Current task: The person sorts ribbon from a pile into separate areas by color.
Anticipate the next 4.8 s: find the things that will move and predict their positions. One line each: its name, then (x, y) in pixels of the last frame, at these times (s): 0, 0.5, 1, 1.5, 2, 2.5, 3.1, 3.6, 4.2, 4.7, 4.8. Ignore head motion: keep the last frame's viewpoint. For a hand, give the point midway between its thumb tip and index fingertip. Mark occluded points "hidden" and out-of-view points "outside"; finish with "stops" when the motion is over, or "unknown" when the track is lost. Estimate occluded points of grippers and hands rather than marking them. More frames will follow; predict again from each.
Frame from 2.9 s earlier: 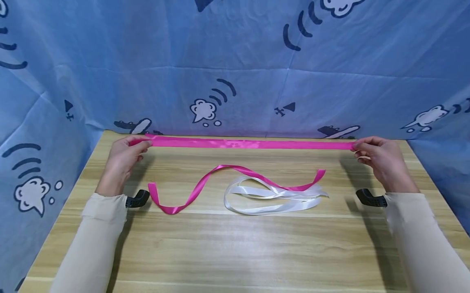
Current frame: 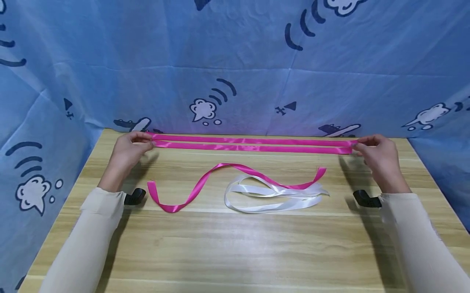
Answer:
left hand: (162, 141) (173, 148) (196, 156) (215, 166) (228, 170) (228, 170) (231, 176) (232, 176) (229, 170) stops
right hand: (361, 142) (346, 142) (308, 150) (282, 157) (258, 162) (243, 167) (241, 174) (243, 172) (251, 161) (265, 155) (268, 154)

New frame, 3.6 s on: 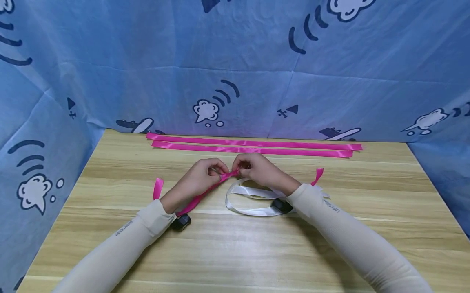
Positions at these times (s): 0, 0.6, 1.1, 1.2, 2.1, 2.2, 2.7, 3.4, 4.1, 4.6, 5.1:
pink satin ribbon: (231, 174) (234, 168) (238, 165) (239, 165) (241, 155) (242, 155) (246, 151) (249, 150) (252, 148) stops
left hand: (234, 176) (231, 169) (228, 169) (227, 169) (213, 158) (210, 158) (198, 153) (185, 150) (169, 145) (159, 143) (155, 142)
right hand: (244, 172) (253, 161) (266, 155) (269, 154) (292, 148) (295, 147) (314, 145) (332, 142) (352, 141) (366, 143) (381, 148)

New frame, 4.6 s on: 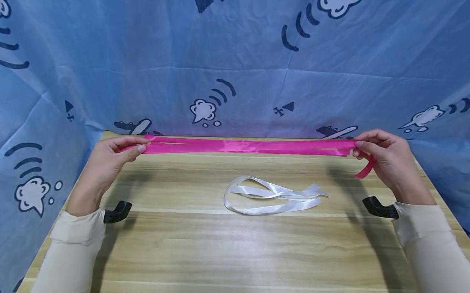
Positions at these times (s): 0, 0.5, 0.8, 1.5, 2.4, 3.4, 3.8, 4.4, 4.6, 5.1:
pink satin ribbon: (250, 146) (252, 148) (253, 149) (254, 151) (251, 155) (248, 158) stops
left hand: (156, 144) (152, 143) (152, 143) (148, 145) (146, 148) (156, 150) (161, 151) (161, 150) (161, 150) (152, 152)
right hand: (362, 141) (377, 145) (379, 146) (381, 149) (373, 154) (353, 157) (351, 158) (351, 158) (351, 158) (362, 159)

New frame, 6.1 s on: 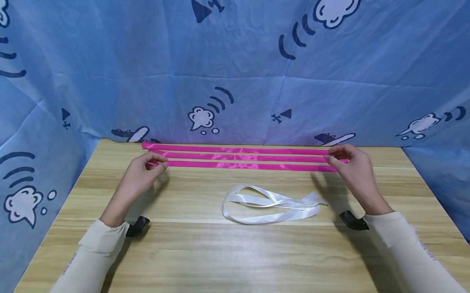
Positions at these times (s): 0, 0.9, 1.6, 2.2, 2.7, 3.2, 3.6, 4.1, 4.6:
white satin ribbon: (231, 191) (231, 191) (231, 191) (231, 191) (232, 189) (237, 179) (242, 173) (246, 168) (249, 164)
left hand: (175, 163) (226, 179) (238, 188) (235, 194) (238, 193) (237, 183) (234, 177) (226, 173) (211, 169)
right hand: (334, 154) (272, 170) (244, 185) (243, 190) (246, 189) (259, 175) (268, 169) (284, 163) (304, 158)

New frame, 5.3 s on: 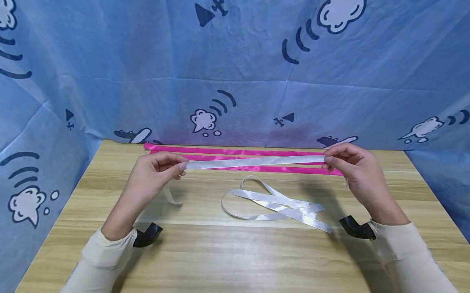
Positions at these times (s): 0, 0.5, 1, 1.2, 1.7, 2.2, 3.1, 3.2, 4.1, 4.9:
white satin ribbon: (251, 162) (252, 161) (254, 159) (254, 159) (252, 157) (250, 158) (250, 159) (250, 160) (249, 164) (248, 175)
left hand: (194, 164) (186, 163) (172, 159) (167, 157) (157, 155) (150, 155) (150, 155) (151, 155) (163, 159) (169, 166)
right hand: (332, 157) (347, 157) (360, 156) (363, 156) (366, 155) (370, 157) (370, 158) (368, 159) (352, 164) (342, 176)

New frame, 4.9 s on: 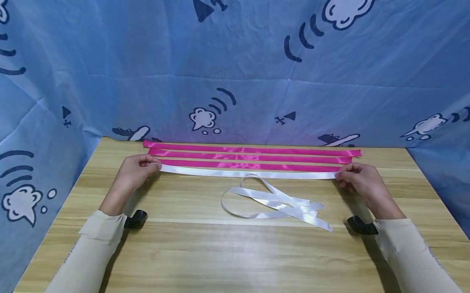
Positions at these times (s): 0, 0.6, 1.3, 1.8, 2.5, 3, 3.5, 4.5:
left hand: (169, 165) (170, 167) (158, 162) (159, 157) (208, 166) (238, 176) (251, 176) (250, 182)
right hand: (343, 174) (345, 177) (359, 174) (364, 167) (315, 163) (286, 168) (267, 173) (263, 178)

